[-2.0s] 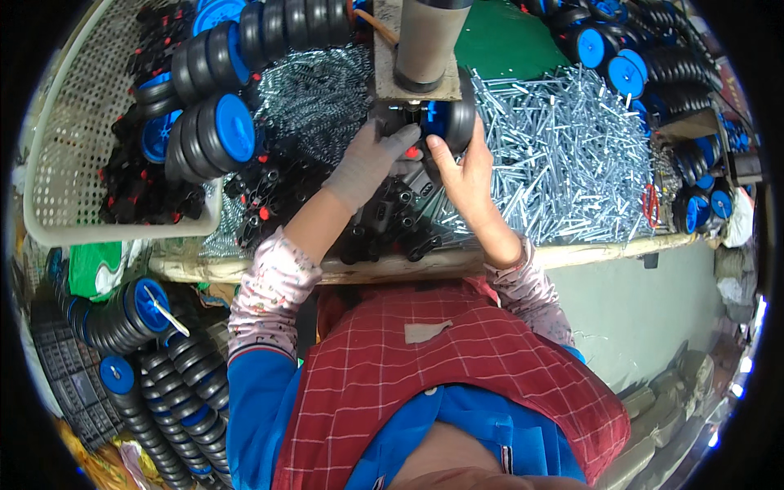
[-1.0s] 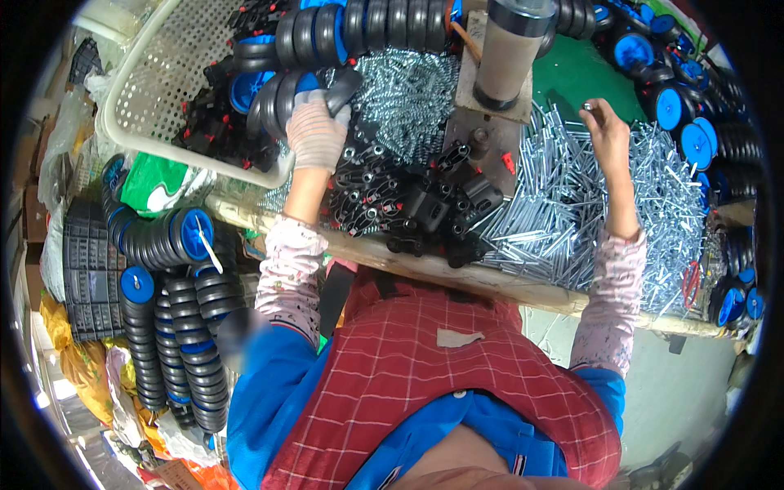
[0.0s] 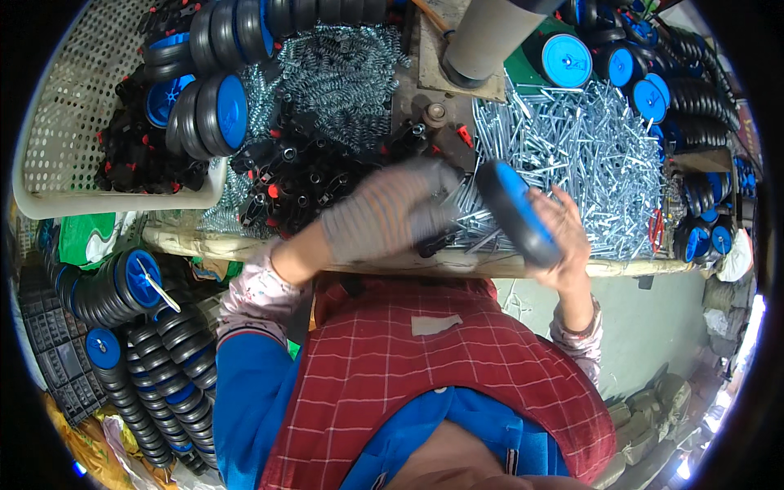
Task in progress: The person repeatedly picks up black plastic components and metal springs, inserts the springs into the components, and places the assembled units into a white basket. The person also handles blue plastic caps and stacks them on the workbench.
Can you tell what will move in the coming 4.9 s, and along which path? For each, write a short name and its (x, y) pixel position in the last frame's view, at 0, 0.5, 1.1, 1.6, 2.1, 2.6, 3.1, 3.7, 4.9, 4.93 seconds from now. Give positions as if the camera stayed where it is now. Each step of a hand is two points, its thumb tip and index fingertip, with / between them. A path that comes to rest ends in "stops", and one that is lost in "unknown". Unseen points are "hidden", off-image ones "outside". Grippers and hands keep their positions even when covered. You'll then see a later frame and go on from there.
black wheel with blue hub: (517, 212) (510, 131) (474, 117) (488, 105) hidden hidden hidden hidden hidden hidden
black wheel with blue hub: (225, 114) (225, 114) (225, 114) (222, 108) (315, 67) (325, 57) (406, 152) (552, 169) (491, 119) (488, 116)
steel axle pin: (483, 241) (489, 124) (443, 99) hidden hidden hidden hidden hidden hidden hidden
steel axle pin: hidden hidden hidden hidden hidden hidden (432, 137) (517, 190) (461, 109) (460, 107)
black plastic bracket with red tab: hidden (418, 118) (424, 109) (442, 119) hidden hidden hidden hidden hidden hidden
black plastic bracket with red tab: hidden hidden hidden (441, 173) (441, 173) (441, 173) (441, 175) (441, 176) (428, 130) (429, 130)
left hand: (458, 218)/(457, 190) (427, 148)/(414, 128) (446, 124)/(436, 125) (228, 114)/(175, 100) (328, 112)/(335, 68) (330, 76)/(314, 51) (372, 150)/(382, 132) (417, 161)/(447, 159) (447, 125)/(444, 131) (447, 125)/(444, 131)
right hand: (515, 247)/(530, 203) (529, 148)/(521, 136) (454, 141)/(490, 109) (464, 139)/(498, 94) (582, 43)/(565, 36) (536, 122)/(535, 117) (448, 168)/(442, 143) (558, 192)/(566, 176) (473, 140)/(500, 115) (468, 140)/(498, 112)

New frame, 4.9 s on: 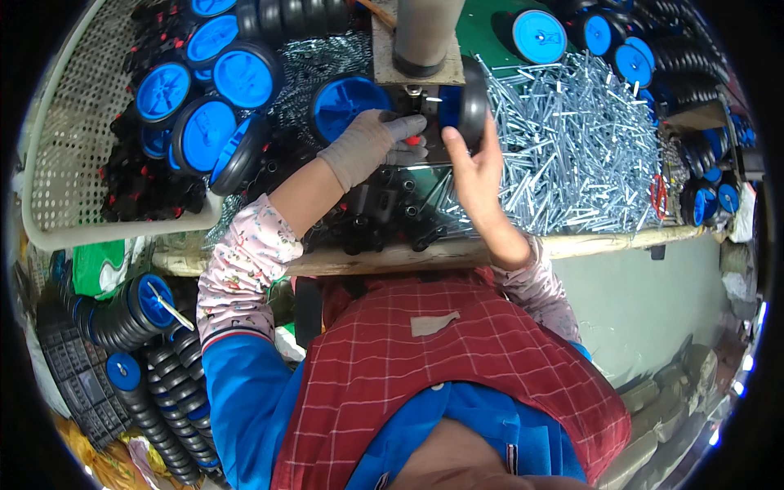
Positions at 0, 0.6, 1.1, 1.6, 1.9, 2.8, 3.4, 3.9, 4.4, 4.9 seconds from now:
black wheel with blue hub: (349, 108) (353, 113) (380, 155) (364, 148) (453, 154) (490, 108) (460, 99) hidden hidden hidden
black wheel with blue hub: (239, 153) (239, 153) (239, 153) (239, 153) (239, 153) (239, 153) (239, 153) (245, 130) (409, 157) (410, 186)
steel axle pin: hidden hidden (500, 84) (470, 159) (447, 209) (446, 97) hidden hidden hidden hidden
steel axle pin: hidden hidden hidden hidden hidden hidden hidden hidden (503, 153) (481, 153)
black plastic bracket with red tab: (375, 201) (375, 201) (378, 201) (382, 201) (383, 201) (404, 112) (425, 120) hidden hidden hidden
left hand: (423, 119)/(423, 126) (330, 98)/(312, 70) (334, 159)/(337, 137) (367, 170)/(351, 147) (378, 215)/(378, 155) (422, 114)/(417, 113) (340, 174)/(321, 123) (258, 161)/(236, 143) (403, 192)/(389, 163) (367, 188)/(392, 168)
right hand: (445, 131)/(473, 99) (537, 29)/(528, 22) (509, 72)/(505, 52) (409, 227)/(375, 124) (490, 185)/(487, 142) (484, 116)/(486, 107) (465, 111)/(480, 89) (533, 99)/(537, 95) (511, 142)/(511, 106) (437, 254)/(413, 178)

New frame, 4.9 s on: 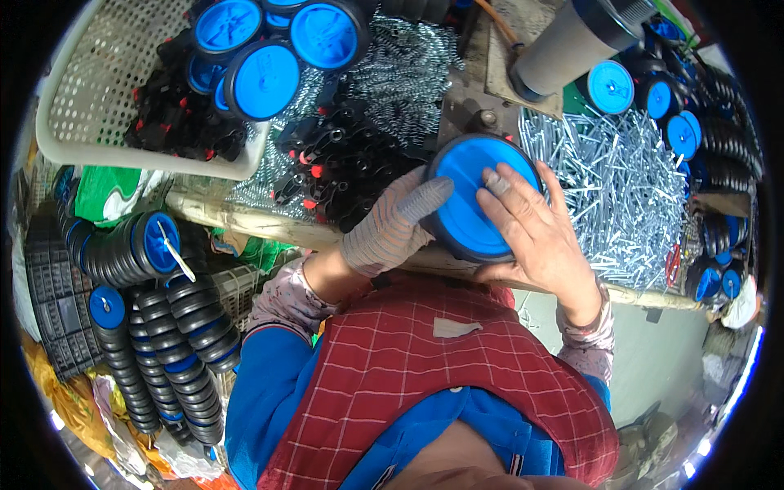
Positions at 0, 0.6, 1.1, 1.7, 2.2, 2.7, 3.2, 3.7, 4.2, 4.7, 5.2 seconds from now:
black wheel with blue hub: (484, 196) (552, 163) (557, 145) (543, 125) hidden hidden hidden hidden hidden hidden hidden
black wheel with blue hub: (326, 34) (326, 34) (326, 34) (326, 34) (331, 19) (499, 183) (484, 195) (555, 166) (556, 142) (546, 139) (545, 124)
steel axle pin: (546, 184) (523, 177) (527, 127) hidden hidden hidden hidden hidden hidden hidden hidden
steel axle pin: hidden hidden hidden hidden hidden (546, 180) (492, 194) (523, 180) (531, 125) (516, 122) hidden
black plastic bracket with red tab: hidden (314, 135) (482, 122) (492, 129) hidden hidden hidden hidden hidden hidden hidden
black plastic bracket with red tab: hidden hidden hidden hidden hidden hidden hidden (334, 88) (481, 125) (483, 123) (499, 126)
left hand: (445, 186)/(464, 172) (319, 154)/(314, 129) (499, 131)/(490, 131) (452, 109)/(436, 75) (363, 69)/(363, 31) (477, 187)/(467, 141) (462, 178)/(476, 152) (336, 103)/(315, 88) (486, 148)/(475, 132) (494, 130)/(488, 129) (247, 74)/(203, 66)
right hand: (485, 267)/(487, 189) (570, 179)/(563, 175) (559, 158)/(558, 149) (519, 146)/(550, 120) (594, 120)/(590, 110) (557, 180)/(562, 155) (483, 262)/(493, 165) (569, 187)/(568, 181) (562, 157)/(559, 146) (528, 153)/(548, 134) (550, 123)/(560, 119)

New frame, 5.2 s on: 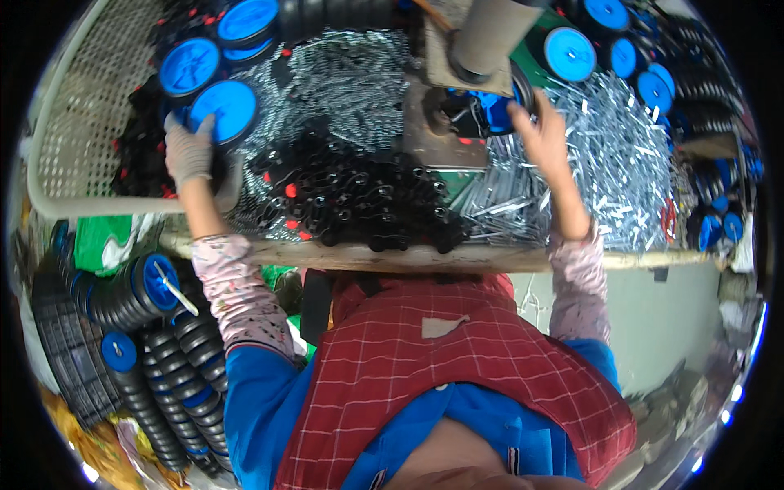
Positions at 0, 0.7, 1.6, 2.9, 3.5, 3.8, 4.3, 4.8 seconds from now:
black wheel with blue hub: (223, 113) (427, 158) (465, 165) (504, 114) (534, 99) hidden hidden hidden
black wheel with blue hub: hidden (219, 119) (219, 119) (219, 119) (216, 120) (234, 88) (456, 149) (450, 153)
steel axle pin: hidden hidden (442, 209) (474, 107) hidden hidden hidden hidden
steel axle pin: hidden hidden hidden hidden hidden hidden (520, 134) (476, 151)
black plastic bracket with red tab: hidden hidden hidden (440, 116) (498, 114) hidden hidden hidden
left hand: (216, 109)/(175, 108) (388, 151)/(382, 132) (368, 170)/(382, 147) (460, 121)/(449, 121) (225, 151)/(211, 133) (228, 104)/(208, 101) (432, 151)/(427, 137) (436, 160)/(427, 141)
right hand: (511, 104)/(523, 98) (512, 115)/(519, 117) (482, 217)/(487, 152) (491, 132)/(509, 110) (555, 77)/(552, 78) (529, 92)/(530, 95) (515, 145)/(522, 142) (495, 160)/(490, 147)

